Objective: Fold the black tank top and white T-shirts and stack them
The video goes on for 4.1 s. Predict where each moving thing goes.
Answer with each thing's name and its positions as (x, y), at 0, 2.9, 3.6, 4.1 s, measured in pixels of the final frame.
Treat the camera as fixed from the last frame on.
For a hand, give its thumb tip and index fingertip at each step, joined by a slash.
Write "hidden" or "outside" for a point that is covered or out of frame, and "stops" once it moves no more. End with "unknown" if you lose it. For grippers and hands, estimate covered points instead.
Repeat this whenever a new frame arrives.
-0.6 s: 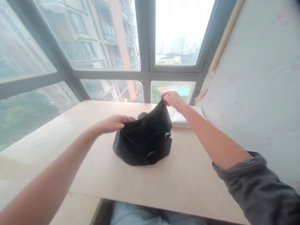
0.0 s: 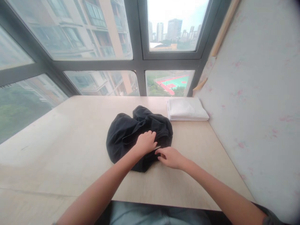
black tank top: (138, 136) (141, 128) (142, 127) (140, 124)
left hand: (157, 143)/(154, 138) (121, 108)/(120, 102) (120, 141)/(118, 137) unknown
right hand: (160, 158)/(156, 156) (156, 99)/(155, 95) (167, 133)/(166, 132) (169, 113)/(169, 114)

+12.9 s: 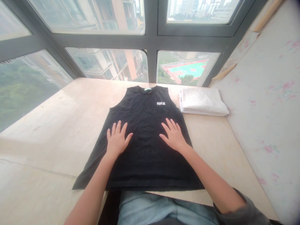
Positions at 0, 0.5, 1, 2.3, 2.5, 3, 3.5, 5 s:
black tank top: (145, 137) (140, 129) (139, 127) (139, 128) (139, 128) (139, 132) (135, 135) (134, 136)
left hand: (131, 134)/(126, 124) (128, 127)/(122, 120) (130, 171)/(131, 166) (118, 177)/(124, 173) (121, 179)/(126, 174) (125, 174)/(125, 178) (142, 146)/(139, 133) (139, 148)/(135, 135)
right hand: (161, 134)/(162, 124) (155, 126)/(156, 117) (165, 165)/(163, 160) (173, 169)/(168, 169) (173, 172)/(168, 171) (172, 172)/(171, 177) (173, 105)/(169, 102) (174, 107)/(173, 109)

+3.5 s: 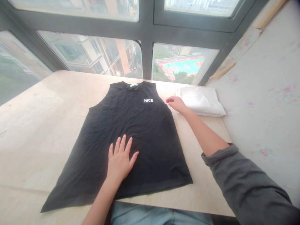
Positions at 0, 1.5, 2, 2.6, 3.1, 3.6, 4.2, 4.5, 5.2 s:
black tank top: (129, 139) (127, 140) (127, 140) (134, 141) (136, 139) (138, 134) (138, 130) (134, 133) (132, 140)
left hand: (137, 151)/(133, 138) (133, 154)/(129, 140) (133, 154)/(129, 140) (117, 117)/(112, 109) (120, 106)/(116, 101) (122, 90)/(120, 88) (129, 89)/(126, 83) (134, 114)/(134, 108) (203, 176)/(196, 167)
right hand: (170, 105)/(166, 102) (171, 107)/(169, 109) (167, 104)/(169, 104) (154, 115)/(153, 109) (152, 106)/(153, 101) (150, 90)/(152, 87) (147, 90)/(146, 84) (167, 92)/(166, 90) (168, 104)/(167, 101)

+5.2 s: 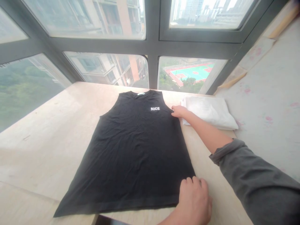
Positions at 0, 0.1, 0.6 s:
left hand: (212, 202)/(203, 188) (212, 204)/(204, 193) (190, 197)/(196, 189)
right hand: (173, 114)/(172, 110) (173, 114)/(173, 111) (170, 108)/(168, 106)

